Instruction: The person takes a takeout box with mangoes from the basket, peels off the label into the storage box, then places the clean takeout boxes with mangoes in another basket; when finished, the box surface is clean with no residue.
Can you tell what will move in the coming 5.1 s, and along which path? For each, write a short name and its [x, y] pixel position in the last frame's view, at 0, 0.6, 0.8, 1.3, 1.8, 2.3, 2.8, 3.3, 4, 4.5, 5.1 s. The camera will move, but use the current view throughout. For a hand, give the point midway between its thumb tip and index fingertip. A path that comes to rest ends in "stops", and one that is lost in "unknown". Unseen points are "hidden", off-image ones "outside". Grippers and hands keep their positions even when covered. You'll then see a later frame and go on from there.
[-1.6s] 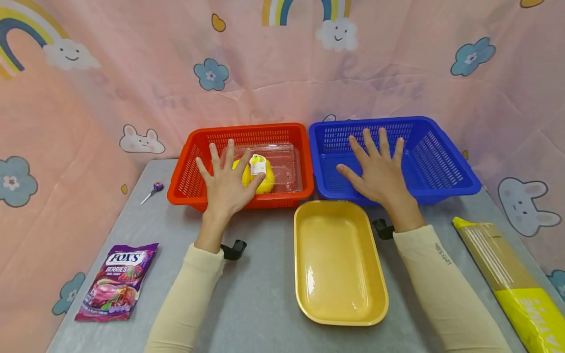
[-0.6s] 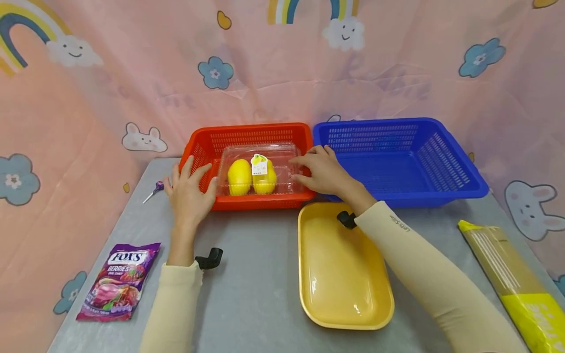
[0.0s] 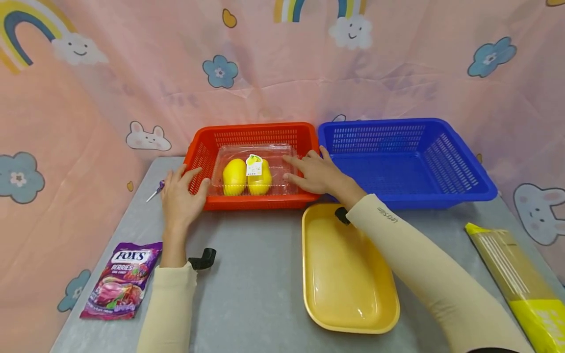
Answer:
clear plastic takeout box with two mangoes: [255, 171] [254, 170] [256, 167] [266, 162] [264, 156] [250, 195] [240, 250] [248, 250] stops
white and yellow mango label sticker: [254, 165] [254, 165] [253, 162] [261, 159] [260, 150] [247, 186] [237, 244] [244, 243] stops
left hand: [213, 174] [208, 177] [207, 178] [206, 180] [206, 181] [203, 184] [203, 185] [203, 185] [204, 185] [204, 180] [232, 223]
right hand: [291, 166] [288, 166] [289, 161] [296, 156] [304, 153] [302, 187] [293, 240] [292, 249] [290, 246] [294, 241] [296, 238]

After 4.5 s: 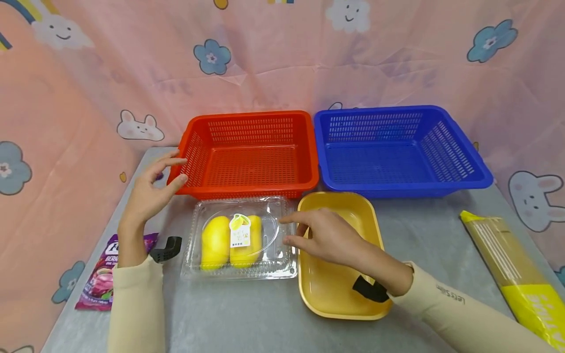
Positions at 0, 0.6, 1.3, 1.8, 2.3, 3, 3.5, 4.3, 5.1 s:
white and yellow mango label sticker: [240, 230] [240, 230] [240, 230] [240, 230] [240, 232] [241, 233] [269, 228] [326, 241] [317, 246]
left hand: [198, 171] [226, 215] [226, 219] stops
right hand: [289, 231] [291, 228] [257, 224] [244, 219] [245, 219] [254, 224] [276, 213] [334, 236] [325, 243]

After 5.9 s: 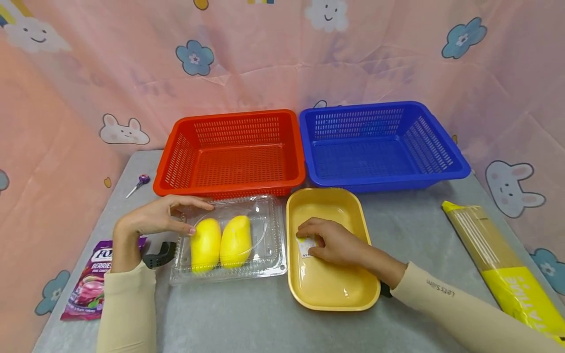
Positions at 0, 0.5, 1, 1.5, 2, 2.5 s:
clear plastic takeout box with two mangoes: [230, 239] [230, 240] [231, 240] [224, 249] [231, 215] [321, 141]
left hand: [214, 221] [213, 220] [209, 218] [202, 222] [191, 196] [275, 129]
right hand: [311, 242] [316, 229] [394, 168] [416, 165] stops

